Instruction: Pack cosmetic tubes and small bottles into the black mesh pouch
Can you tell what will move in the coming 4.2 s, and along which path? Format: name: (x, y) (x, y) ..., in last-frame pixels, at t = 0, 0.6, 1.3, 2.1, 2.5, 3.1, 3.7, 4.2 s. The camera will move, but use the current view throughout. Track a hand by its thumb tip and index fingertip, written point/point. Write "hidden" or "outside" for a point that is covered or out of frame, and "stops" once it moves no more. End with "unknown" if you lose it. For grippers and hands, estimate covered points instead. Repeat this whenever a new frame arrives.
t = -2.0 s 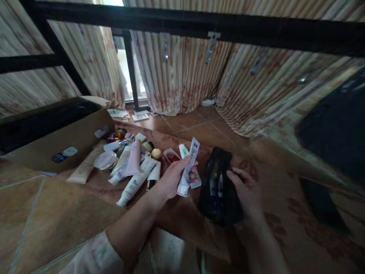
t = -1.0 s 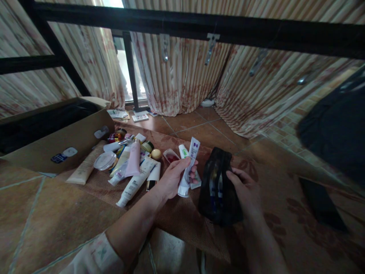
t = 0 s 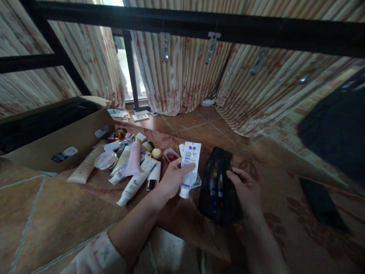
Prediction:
white tube with purple lettering: (189, 169) (191, 172) (191, 171) (193, 173) (195, 177) (198, 178) stops
left hand: (198, 165)/(195, 165) (199, 168)/(196, 169) (198, 169)/(197, 169) (200, 170)/(199, 170) (201, 170)/(198, 171) (203, 183)/(204, 177) (203, 187)/(206, 179) (200, 187)/(206, 184)

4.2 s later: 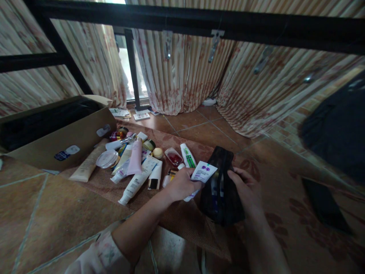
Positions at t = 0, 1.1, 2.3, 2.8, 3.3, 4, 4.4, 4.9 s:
white tube with purple lettering: (200, 179) (201, 179) (202, 179) (196, 176) (189, 170) stops
left hand: (202, 187)/(207, 184) (199, 188)/(211, 189) (198, 190)/(206, 188) (201, 185)/(206, 183) (199, 174)/(200, 172) (194, 167)/(197, 168) (193, 165)/(198, 169) (197, 163)/(197, 168)

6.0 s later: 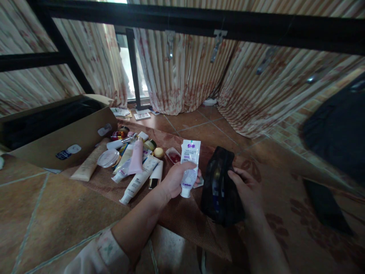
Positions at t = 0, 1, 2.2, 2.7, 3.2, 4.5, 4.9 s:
white tube with purple lettering: (189, 167) (189, 168) (190, 167) (192, 167) (196, 165) (194, 157) (201, 159)
left hand: (196, 167)/(199, 171) (196, 167)/(199, 170) (190, 157)/(199, 168) (186, 154)/(202, 162) (190, 158)/(206, 163) (188, 152)/(201, 153) (195, 155)/(207, 158)
right hand: (228, 170)/(228, 169) (229, 170)/(228, 169) (229, 170)/(228, 169) (228, 170)/(228, 169) (229, 170)/(228, 170) (234, 170)/(230, 170) (241, 171)/(238, 169)

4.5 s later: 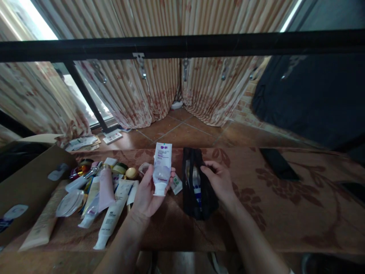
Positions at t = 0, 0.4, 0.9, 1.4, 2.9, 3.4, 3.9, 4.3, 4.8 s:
left hand: (154, 166)/(167, 162) (162, 166)/(174, 165) (161, 169)/(173, 166) stops

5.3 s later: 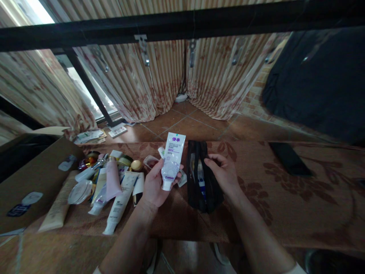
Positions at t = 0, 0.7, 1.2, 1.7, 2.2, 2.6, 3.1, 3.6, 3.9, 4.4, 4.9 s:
left hand: (164, 160)/(176, 160) (164, 160)/(176, 160) (164, 160)/(176, 161) (167, 163)/(178, 161) (170, 165)/(177, 160) (170, 166)/(177, 160) (170, 169)/(176, 160) (172, 170)/(176, 160) (172, 171)/(178, 160) (173, 172)/(178, 161) (169, 164)/(177, 157)

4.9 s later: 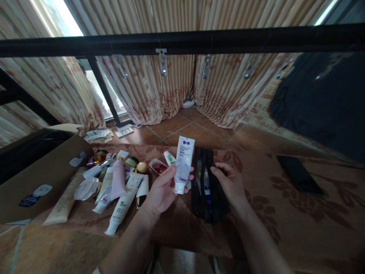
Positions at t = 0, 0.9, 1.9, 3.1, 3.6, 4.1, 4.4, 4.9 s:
white tube with purple lettering: (183, 164) (182, 162) (179, 161) (179, 156) (188, 160) (191, 163) (193, 164) (195, 164)
left hand: (176, 169)/(184, 162) (176, 173)/(183, 162) (176, 173)/(181, 160) (179, 171)/(178, 159) (188, 178)/(180, 159) (192, 181)/(186, 163) (191, 180)/(187, 165) (186, 176)/(187, 167)

